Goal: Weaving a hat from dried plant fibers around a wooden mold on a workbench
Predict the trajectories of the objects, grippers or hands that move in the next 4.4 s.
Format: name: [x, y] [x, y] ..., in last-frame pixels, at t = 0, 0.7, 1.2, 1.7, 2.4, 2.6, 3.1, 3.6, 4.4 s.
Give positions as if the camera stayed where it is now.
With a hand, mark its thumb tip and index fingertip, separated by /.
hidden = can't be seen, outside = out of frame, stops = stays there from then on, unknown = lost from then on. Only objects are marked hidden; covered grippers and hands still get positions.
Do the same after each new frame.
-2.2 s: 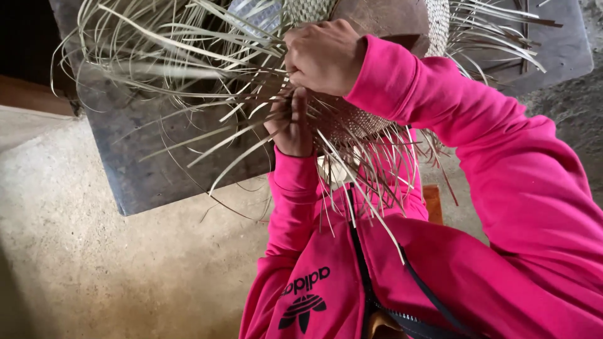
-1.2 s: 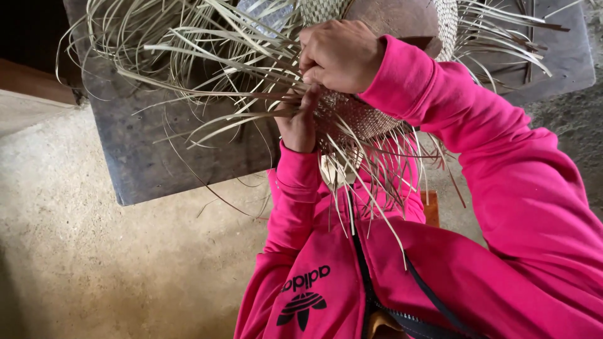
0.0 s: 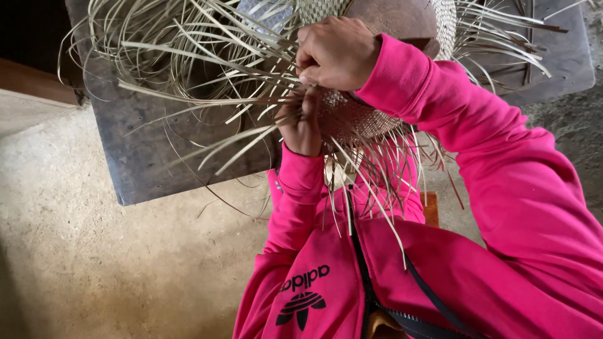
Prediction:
partly woven straw hat: [351, 80] [351, 80] [351, 81] [352, 81] [352, 78] [351, 75] [351, 75] [352, 75] [345, 67]
left hand: [311, 91]/[318, 87] [318, 91]/[319, 93] [312, 93]/[316, 88] [310, 95]/[311, 92] [301, 98]/[308, 95] [306, 88]/[312, 87] [310, 88]/[311, 84] [312, 88]/[309, 82] [319, 80]/[315, 85]
right hand: [304, 72]/[305, 74] [303, 71]/[304, 75] [304, 83]/[302, 78] [302, 83]/[301, 74] [307, 84]/[305, 88] [325, 84]/[324, 93] [289, 56]/[294, 64] [308, 73]/[308, 72] [359, 119]/[353, 125]

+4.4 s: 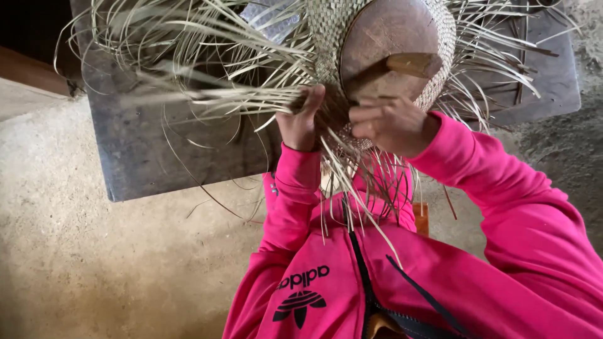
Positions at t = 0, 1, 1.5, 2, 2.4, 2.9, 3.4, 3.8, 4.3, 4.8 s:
left hand: [324, 87]/[320, 91] [315, 92]/[314, 100] [313, 126]/[309, 117] [304, 134]/[310, 128] [310, 139]/[307, 147] [308, 136]/[312, 141] [314, 134]/[319, 126] [312, 130]/[314, 123] [309, 128]/[309, 129] [310, 128]/[312, 135]
right hand: [361, 127]/[355, 133] [303, 155]/[302, 165] [296, 181]/[300, 182] [322, 147]/[330, 154] [319, 151]/[330, 151] [372, 102]/[378, 87] [442, 31]/[437, 64] [443, 36]/[437, 69] [439, 34]/[437, 68] [437, 33]/[438, 67]

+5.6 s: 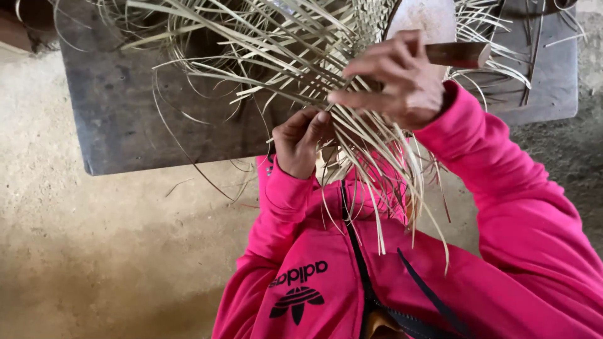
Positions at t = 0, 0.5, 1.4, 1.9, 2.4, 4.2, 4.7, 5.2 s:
left hand: [323, 118]/[327, 114] [322, 124]/[325, 114] [333, 125]/[323, 109] [319, 107]/[324, 108] [298, 102]/[321, 109] [336, 110]/[335, 102] [330, 98]/[334, 102] [329, 106]/[331, 96]
right hand: [347, 84]/[331, 90] [313, 120]/[321, 111] [317, 101]/[318, 97] [339, 98]/[326, 112] [333, 113]/[324, 100] [348, 86]/[330, 75] [351, 96]/[338, 99] [328, 83]/[333, 72]

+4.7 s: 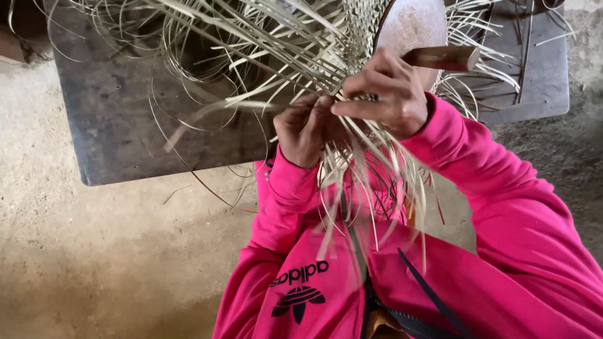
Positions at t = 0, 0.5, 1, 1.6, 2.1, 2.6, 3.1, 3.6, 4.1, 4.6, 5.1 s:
left hand: [326, 104]/[330, 107] [326, 112]/[327, 102] [321, 94]/[325, 94] [327, 98]/[328, 92] [327, 109]/[328, 94] [331, 89]/[332, 89] [321, 90]/[326, 88] [327, 103]/[327, 101] [316, 89]/[319, 82] [340, 79]/[334, 105] [343, 80]/[345, 94]
right hand: [347, 102]/[334, 105] [324, 90]/[328, 78] [364, 77]/[335, 99] [319, 85]/[326, 66] [326, 86]/[329, 83] [332, 78]/[329, 77] [326, 72]/[333, 73] [324, 58]/[330, 64] [330, 67]/[335, 60] [349, 89]/[354, 89] [348, 79]/[353, 95]

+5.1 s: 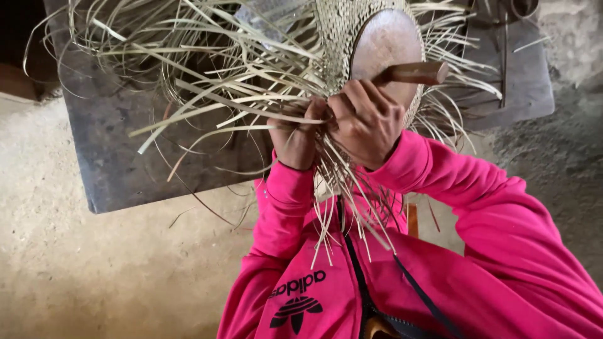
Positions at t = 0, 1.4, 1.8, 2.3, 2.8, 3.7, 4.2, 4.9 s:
wooden hat mold with handle: [386, 66] [396, 62] [406, 48] stops
left hand: [326, 97]/[331, 110] [320, 101]/[323, 105] [286, 104]/[297, 95] [317, 96]/[319, 95] [313, 102]/[316, 96] [301, 102]/[313, 90] [328, 100]/[309, 96] [335, 97]/[329, 101]
right hand: [331, 96]/[337, 110] [384, 80]/[384, 78] [322, 97]/[322, 79] [340, 90]/[332, 100] [300, 53]/[313, 64] [318, 86]/[321, 78] [367, 133]/[359, 143] [319, 180]/[335, 144]

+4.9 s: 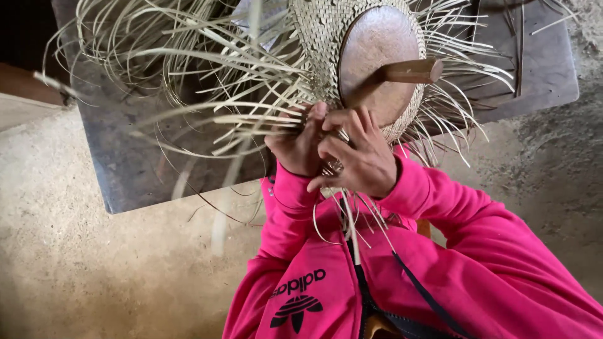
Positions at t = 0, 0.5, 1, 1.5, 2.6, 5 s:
partly woven straw hat: [337, 75] [342, 79] [342, 77] [343, 79] [344, 70] [361, 82]
left hand: [325, 104]/[320, 108] [317, 119]/[313, 111] [332, 121]/[322, 115] [301, 96]/[309, 122] [326, 117]/[310, 98] [201, 180]/[201, 173]
right hand: [310, 191]/[326, 153] [344, 163]/[350, 162] [365, 188]/[377, 170] [335, 177]/[338, 174] [444, 185]/[440, 163] [482, 111]/[492, 115]

